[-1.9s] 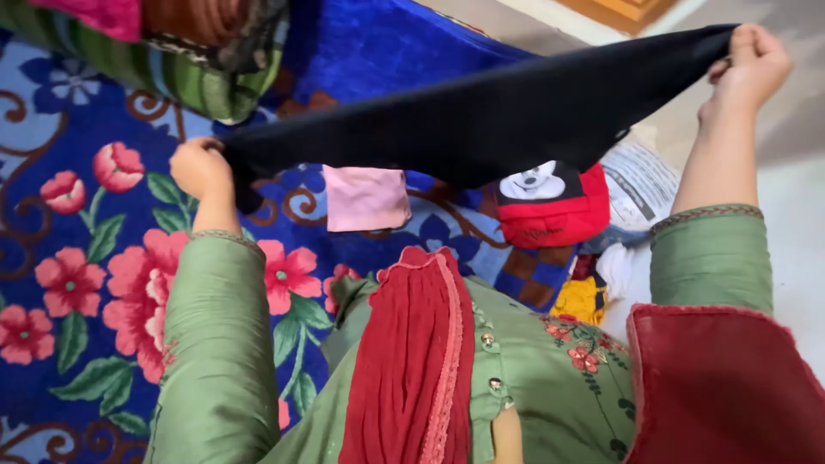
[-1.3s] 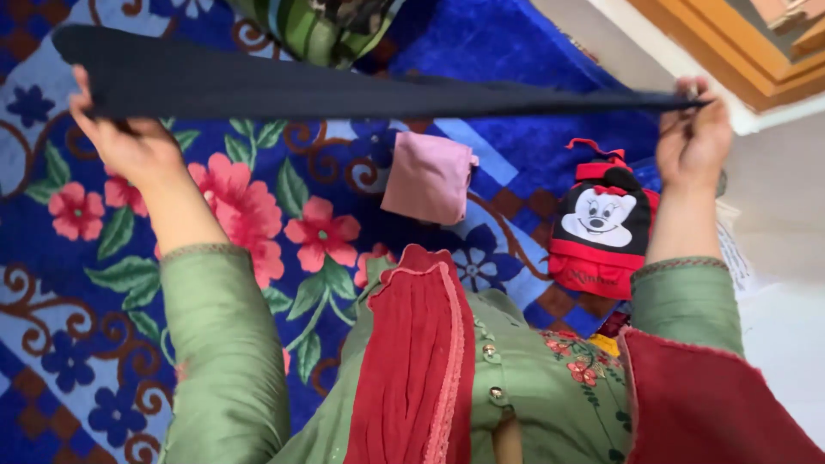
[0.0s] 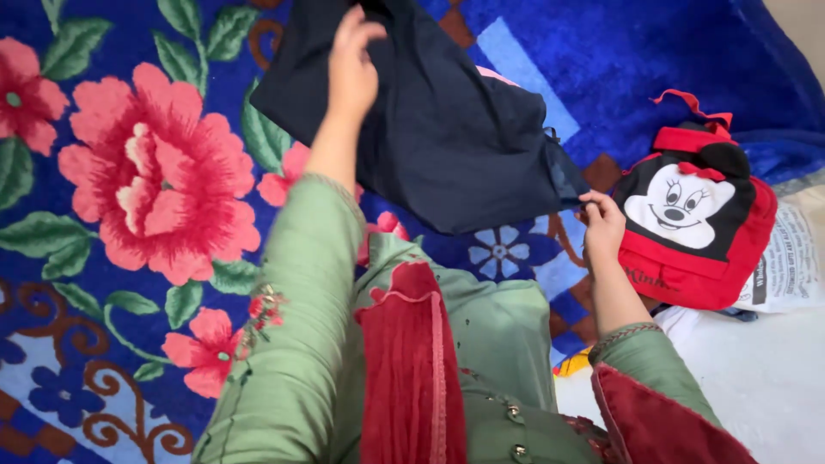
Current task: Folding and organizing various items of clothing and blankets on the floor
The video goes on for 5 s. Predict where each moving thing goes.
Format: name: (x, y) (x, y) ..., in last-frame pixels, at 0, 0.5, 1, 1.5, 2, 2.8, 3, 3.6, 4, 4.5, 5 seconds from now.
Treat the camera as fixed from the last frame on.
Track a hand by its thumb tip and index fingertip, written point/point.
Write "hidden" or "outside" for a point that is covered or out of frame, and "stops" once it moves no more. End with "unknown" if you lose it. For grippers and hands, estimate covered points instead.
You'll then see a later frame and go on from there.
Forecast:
black garment: (425, 122) (339, 96) (355, 100) (319, 74) (339, 65) (298, 74) (298, 73) (328, 83) (331, 128) (261, 72) (286, 123)
left hand: (358, 57)/(378, 32) (409, 206)/(401, 174) (410, 202)/(402, 200) (277, 132)/(286, 141) (338, 137)/(333, 119) (277, 133)/(231, 115) (341, 134)/(302, 90) (333, 143)/(318, 123) (298, 114)/(307, 112) (188, 98)/(171, 72) (310, 213)/(284, 175)
right hand: (589, 203)/(582, 197) (363, 101)/(355, 46) (454, 103)/(458, 90) (377, 30)/(386, 1) (408, 35)/(415, 31) (361, 60)/(366, 40) (363, 93)/(366, 75) (347, 99)/(349, 97) (358, 122)/(346, 117) (311, 115)/(272, 93) (366, 153)/(350, 125)

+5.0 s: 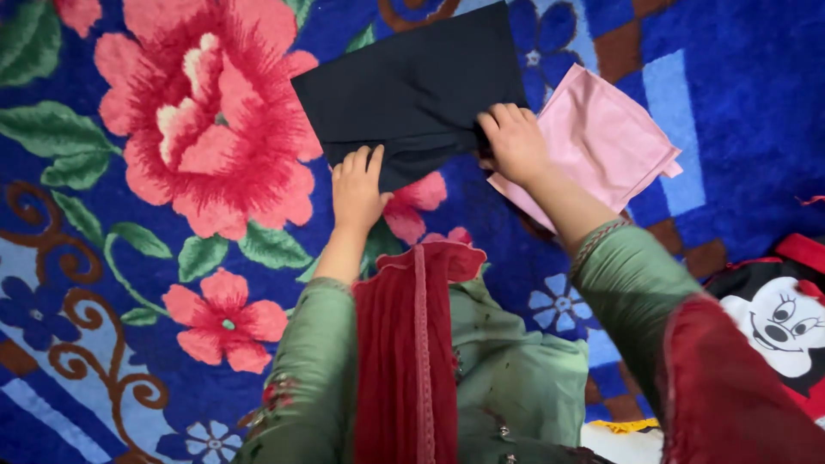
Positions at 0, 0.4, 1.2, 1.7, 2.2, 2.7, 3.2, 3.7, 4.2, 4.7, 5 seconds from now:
black garment: (412, 93) (414, 112) (406, 96) (450, 79) (439, 85) (468, 90) (453, 102) stops
left hand: (390, 195)/(380, 147) (364, 191)/(367, 178) (340, 135)/(304, 116) (437, 114)/(412, 75) (427, 109)/(401, 88) (466, 156)/(464, 108) (554, 214)/(580, 165) (757, 366)/outside (679, 367)/(725, 366) (693, 376)/(721, 370) outside
right hand: (481, 153)/(476, 117) (519, 145)/(511, 130) (403, 161)/(388, 117) (437, 138)/(442, 99) (422, 146)/(431, 103) (484, 107)/(479, 102) (595, 208)/(629, 188) (785, 392)/outside (722, 400)/(761, 401) (740, 462)/(758, 461) outside

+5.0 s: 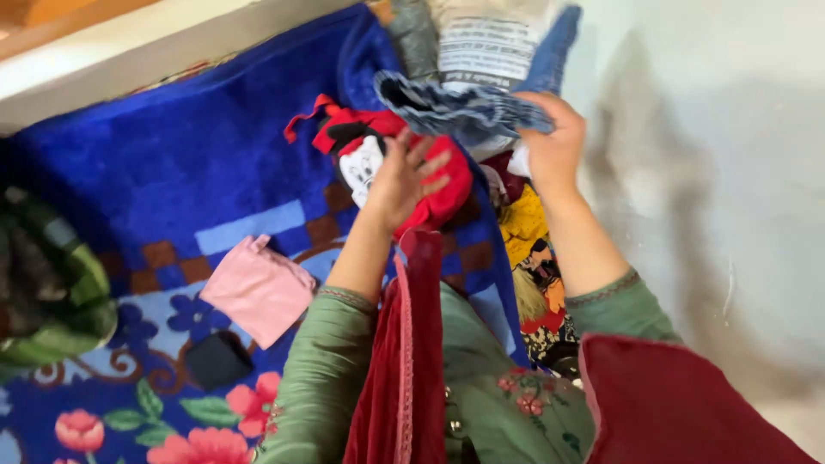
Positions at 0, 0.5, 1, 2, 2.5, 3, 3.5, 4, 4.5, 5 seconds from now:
small blue jeans: (483, 106) (252, 238) (194, 327) (197, 267) (193, 280) (207, 266) (209, 340) (213, 457) (207, 460) (207, 460)
left hand: (414, 147)/(418, 130) (235, 236)/(220, 195) (129, 320)/(138, 292) (158, 391)/(112, 379) (92, 452)/(77, 443) (101, 419)/(117, 385) (193, 457)/(180, 446) outside outside (179, 393)/(127, 390)
right hand: (521, 130)/(518, 98) (301, 333)/(275, 299) (197, 338)/(187, 337) (194, 223)/(159, 227) (185, 231)/(146, 246) (173, 234)/(141, 244) (134, 350)/(117, 364) (167, 432)/(166, 403) (162, 410)/(132, 399) (244, 320)/(230, 302)

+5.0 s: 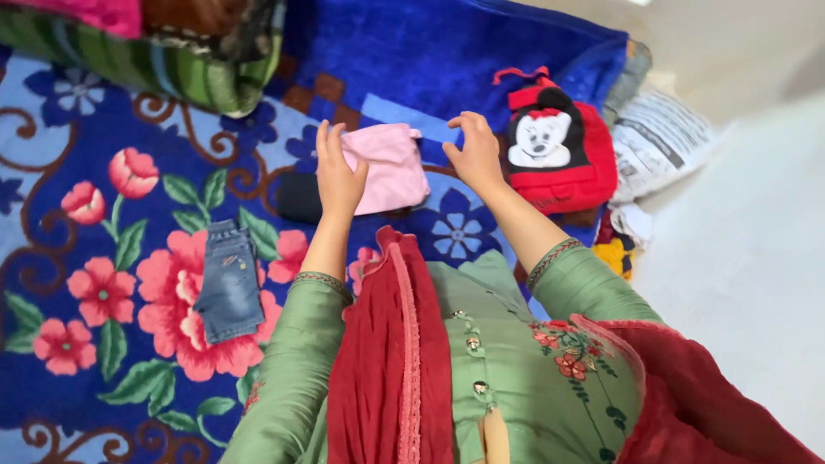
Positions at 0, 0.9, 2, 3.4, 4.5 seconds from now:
yellow dotted jumpsuit: hidden (619, 254) (610, 264) (539, 143) (529, 97)
left hand: (359, 160)/(340, 125) (575, 199)/(606, 168) (552, 211)/(582, 183) (543, 150)/(564, 144) (442, 54)/(445, 23)
right hand: (447, 145)/(454, 125) (608, 258)/(623, 254) (584, 243)/(588, 233) (580, 111)/(556, 112) (640, 51)/(648, 18)

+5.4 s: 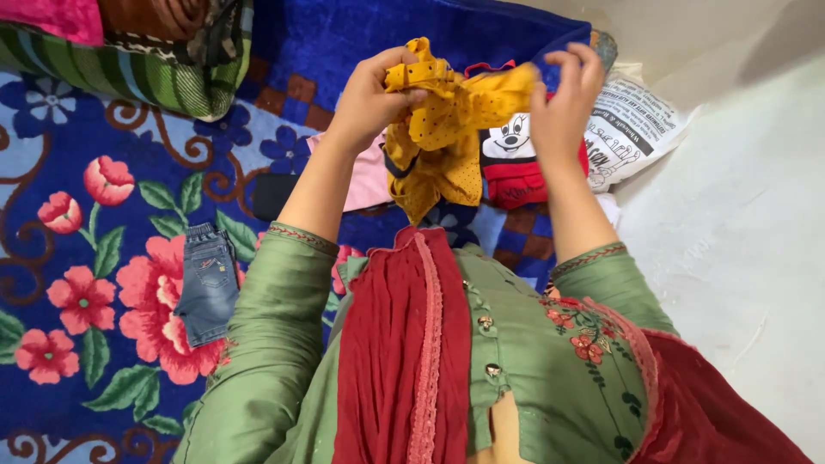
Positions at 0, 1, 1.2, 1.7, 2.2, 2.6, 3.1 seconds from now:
yellow dotted jumpsuit: (441, 129) (430, 138) (423, 137) (398, 153) (380, 147) (379, 138) (389, 134)
left hand: (427, 95)/(420, 73) (356, 128)/(346, 108) (348, 117)/(341, 111) (348, 85)/(336, 75) (344, 57)/(328, 70) (312, 56)/(351, 44) (278, 35)/(332, 25)
right hand: (539, 85)/(547, 65) (511, 81)/(511, 51) (524, 88)/(503, 75) (490, 147)/(464, 142) (473, 100)/(475, 88) (418, 126)/(399, 96) (480, 104)/(477, 81)

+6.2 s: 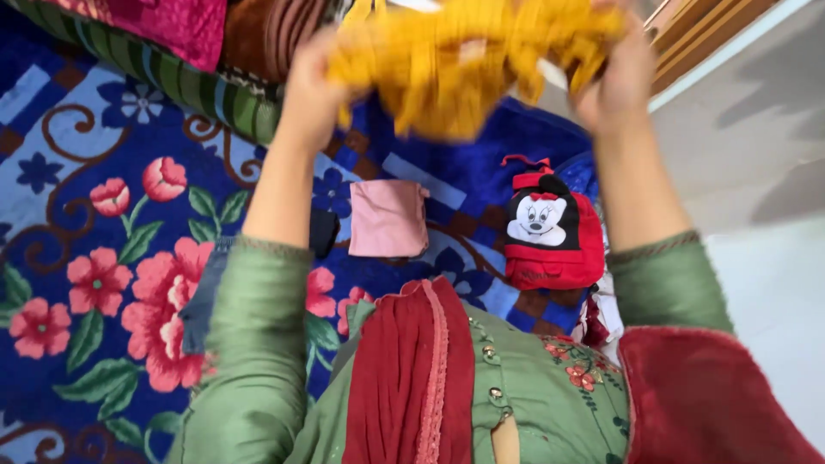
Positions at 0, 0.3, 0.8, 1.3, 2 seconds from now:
yellow dotted jumpsuit: (458, 62) (417, 208) (414, 243) (413, 198) (413, 193)
left hand: (366, 84)/(372, 57) (368, 249)/(379, 239) (379, 286)/(380, 283) (367, 188)/(358, 187) (376, 246)/(379, 237)

